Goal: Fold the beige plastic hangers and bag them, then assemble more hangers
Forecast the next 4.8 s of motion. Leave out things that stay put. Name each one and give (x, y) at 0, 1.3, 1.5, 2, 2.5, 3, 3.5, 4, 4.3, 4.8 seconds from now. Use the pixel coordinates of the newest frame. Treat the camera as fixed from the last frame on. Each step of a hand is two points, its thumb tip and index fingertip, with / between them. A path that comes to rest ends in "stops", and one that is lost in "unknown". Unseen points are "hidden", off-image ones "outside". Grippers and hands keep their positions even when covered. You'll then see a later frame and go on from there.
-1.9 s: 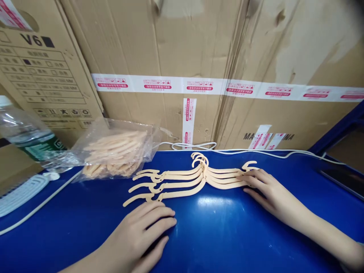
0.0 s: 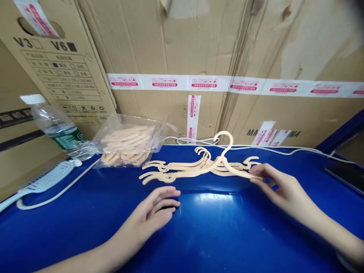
beige folding plastic hanger: (219, 162) (196, 176) (199, 177) (204, 239) (196, 217) (199, 206) (200, 215) (198, 213) (198, 207) (193, 201)
left hand: (170, 208)/(175, 191) (167, 187)/(166, 187) (168, 189)/(168, 189) (183, 206)/(180, 202) (182, 212)/(177, 206) (185, 222)/(193, 198) (182, 238)/(196, 202) (178, 231)/(189, 218) (177, 230)/(189, 212) (178, 230)/(189, 201)
right hand: (252, 179)/(251, 176) (248, 192)/(235, 184) (240, 191)/(234, 178) (230, 206)/(231, 193) (221, 243)/(204, 206) (223, 247)/(208, 200) (218, 244)/(202, 205) (224, 231)/(204, 209) (224, 228)/(205, 202) (219, 240)/(205, 197)

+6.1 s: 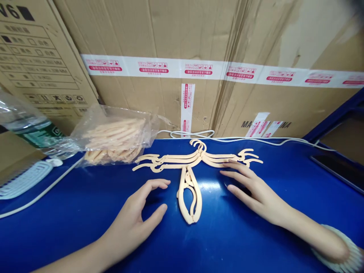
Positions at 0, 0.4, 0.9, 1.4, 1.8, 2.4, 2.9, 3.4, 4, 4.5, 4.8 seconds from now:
beige folding plastic hanger: (201, 159) (201, 159) (201, 159) (201, 159) (201, 160) (213, 147) (201, 172) (197, 175) (195, 172) (201, 226) (194, 221)
left hand: (164, 202)/(167, 189) (161, 194)/(163, 184) (159, 194)/(163, 186) (160, 196)/(164, 192) (160, 196)/(166, 191) (161, 195)/(168, 177) (164, 203)/(166, 172) (165, 192)/(170, 193) (164, 188)/(167, 187) (181, 204)/(177, 202) (179, 207)/(174, 196)
right hand: (230, 188)/(220, 174) (239, 173)/(230, 164) (237, 172)/(229, 162) (238, 170)/(230, 164) (236, 170)/(232, 169) (245, 166)/(246, 167) (242, 182)/(245, 187) (257, 184)/(239, 173) (239, 182)/(234, 170) (225, 204)/(226, 200) (222, 234)/(205, 211)

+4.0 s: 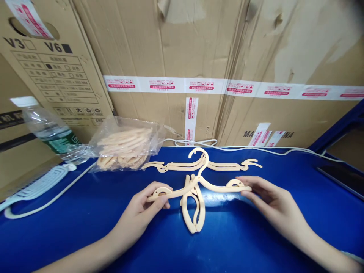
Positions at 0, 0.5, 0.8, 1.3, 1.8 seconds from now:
beige folding plastic hanger: (198, 179) (204, 235) (197, 229) (201, 211) (203, 216)
left hand: (169, 193)/(171, 193) (185, 209)/(181, 208) (183, 212)/(178, 201) (185, 231)/(194, 205) (187, 238)/(197, 208)
right hand: (242, 190)/(236, 178) (227, 211)/(228, 208) (225, 241)/(208, 218) (229, 246)/(211, 204) (229, 239)/(211, 211)

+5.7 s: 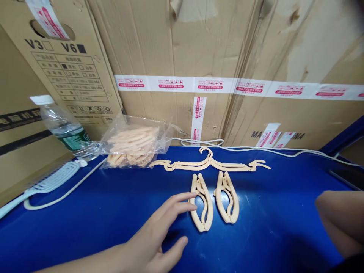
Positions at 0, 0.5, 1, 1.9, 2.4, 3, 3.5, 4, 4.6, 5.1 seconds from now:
beige folding plastic hanger: (210, 163) (210, 163) (210, 163) (224, 155) (223, 169) (223, 164) (209, 180) (208, 186) (209, 187) (206, 183)
left hand: (180, 236)/(198, 210) (179, 236)/(198, 210) (181, 231)/(196, 206) (180, 208)/(185, 187) (176, 198)/(173, 174) (177, 201)/(169, 173) (172, 192)/(161, 167) (181, 203)/(185, 187) (180, 196)/(178, 190) (177, 191)/(172, 181)

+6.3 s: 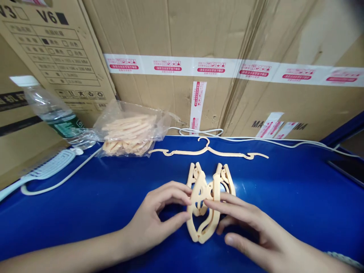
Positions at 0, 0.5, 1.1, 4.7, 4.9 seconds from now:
beige folding plastic hanger: (204, 212) (208, 213) (251, 182) (221, 181) (221, 181)
left hand: (189, 212)/(192, 205) (190, 223)/(202, 206) (180, 216)/(193, 194) (160, 217)/(172, 204) (165, 193)/(185, 180)
right hand: (228, 239)/(209, 204) (236, 254)/(211, 209) (256, 197)/(242, 168) (249, 162)/(241, 154) (245, 164)/(237, 151)

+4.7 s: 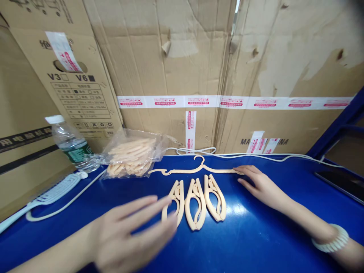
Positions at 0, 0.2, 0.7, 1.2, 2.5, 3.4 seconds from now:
beige folding plastic hanger: (202, 166) (202, 166) (206, 167) (225, 152) (193, 191) (196, 192)
left hand: (157, 233)/(167, 219) (162, 211)/(179, 197) (166, 199)/(174, 191) (169, 191)/(174, 184) (165, 210)/(168, 205) (168, 205)/(166, 200)
right hand: (239, 178)/(232, 170) (236, 180)/(229, 168) (235, 181)/(237, 184) (263, 174)/(267, 175) (239, 202)/(226, 195) (232, 199)/(228, 187)

